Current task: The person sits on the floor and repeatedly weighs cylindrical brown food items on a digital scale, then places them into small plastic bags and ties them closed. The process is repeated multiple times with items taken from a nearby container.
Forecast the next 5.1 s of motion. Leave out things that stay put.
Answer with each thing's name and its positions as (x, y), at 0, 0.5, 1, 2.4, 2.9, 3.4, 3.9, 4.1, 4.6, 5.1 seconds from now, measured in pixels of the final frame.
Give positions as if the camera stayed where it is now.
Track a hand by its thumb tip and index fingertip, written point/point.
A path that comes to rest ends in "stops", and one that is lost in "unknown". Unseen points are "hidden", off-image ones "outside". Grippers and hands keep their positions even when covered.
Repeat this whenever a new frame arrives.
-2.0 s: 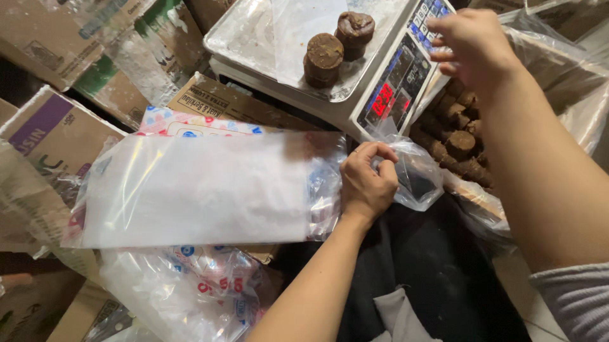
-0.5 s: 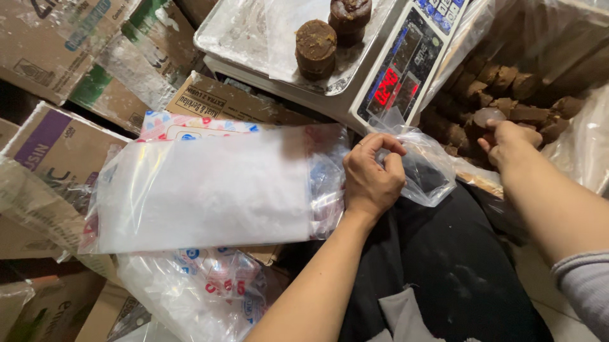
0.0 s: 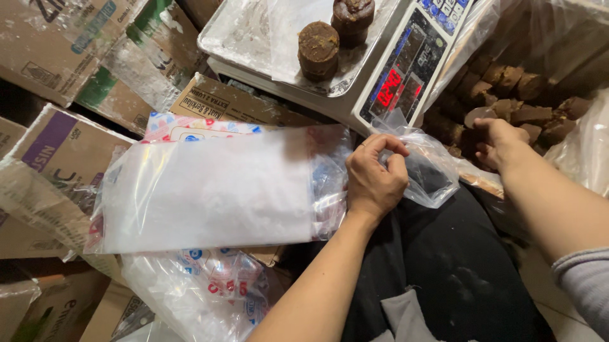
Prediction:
small clear plastic bag: (425, 166) (428, 169) (424, 172) (423, 161) (423, 167) (427, 178) (410, 154) (407, 158) (409, 157) (414, 167)
smooth-topped brown sugar cylinder: (481, 123) (472, 30) outside outside stops
rough-topped brown sugar cylinder: hidden hidden hidden hidden hidden (452, 4) outside (300, 6) outside outside
left hand: (390, 155)/(400, 153) (391, 157)/(400, 153) (390, 160)/(397, 155) (391, 151)/(400, 150) (390, 155)/(401, 154) (392, 162)/(402, 156) (353, 155)/(367, 142) (348, 158)/(364, 145) (350, 155)/(365, 142) (352, 164)/(367, 152)
right hand: (477, 123)/(485, 129) (478, 30)/(481, 37) outside (510, 130)/(536, 105) (514, 129)/(531, 118) outside outside outside outside outside

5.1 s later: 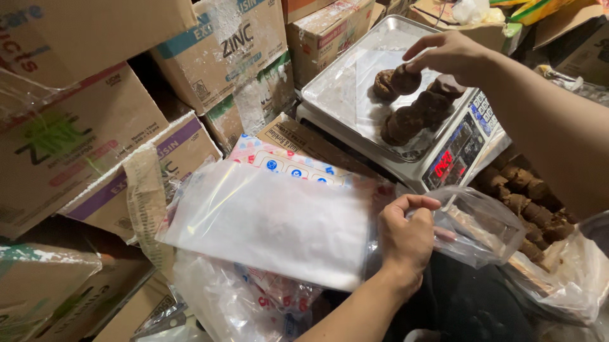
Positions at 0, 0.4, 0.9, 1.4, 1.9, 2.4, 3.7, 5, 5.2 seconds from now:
small clear plastic bag: (478, 225) (483, 230) (500, 230) (494, 229) (485, 211) (478, 208) (493, 210) (476, 205) (482, 204)
short brown sugar cylinder: (405, 80) (391, 101) (391, 101) (391, 101) (386, 100) (387, 102) (382, 107) stops
wrinkled dark brown sugar cylinder: (433, 105) (433, 105) (433, 105) (433, 105) (433, 105) (433, 105) (433, 105) (512, 112) (533, 173)
glossy brown sugar cylinder: hidden hidden hidden hidden hidden hidden (493, 106) (429, 112) (429, 112)
left hand: (424, 212)/(437, 206) (428, 213)/(443, 207) (446, 218)/(460, 211) (444, 227)/(459, 210) (430, 208)/(447, 191) (423, 204)/(438, 188) (447, 206)/(459, 188) (435, 204)/(446, 187) (442, 205)/(454, 187)
right hand: (412, 69)/(406, 59) (417, 82)/(412, 68) (479, 75)/(475, 66) (490, 90)/(486, 76) (395, 92)/(392, 78) (391, 106)/(397, 83) (513, 98)/(498, 89) (506, 137)/(513, 101) (531, 187)/(538, 164)

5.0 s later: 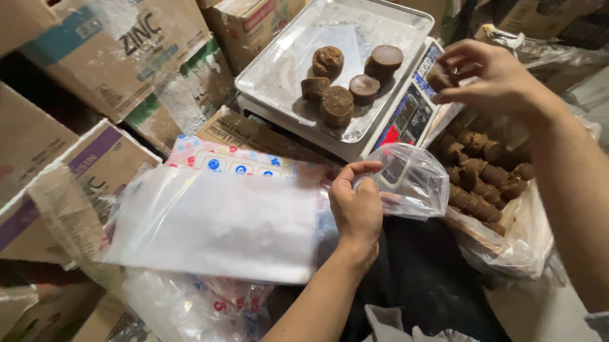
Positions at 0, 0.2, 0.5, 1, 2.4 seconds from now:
small clear plastic bag: (409, 181) (415, 178) (423, 172) (445, 166) (427, 174)
wrinkled dark brown sugar cylinder: (442, 77) (474, 135) hidden hidden hidden
brown sugar cylinder: hidden hidden hidden (495, 152) (464, 122)
left hand: (370, 185)/(380, 165) (378, 185)/(388, 165) (387, 178)/(396, 157) (408, 164)/(418, 152) (388, 178)/(398, 163)
right hand: (438, 104)/(442, 65) (472, 150)/(479, 126) (459, 200)/(459, 184) (486, 160)/(503, 143) (468, 130)/(479, 108)

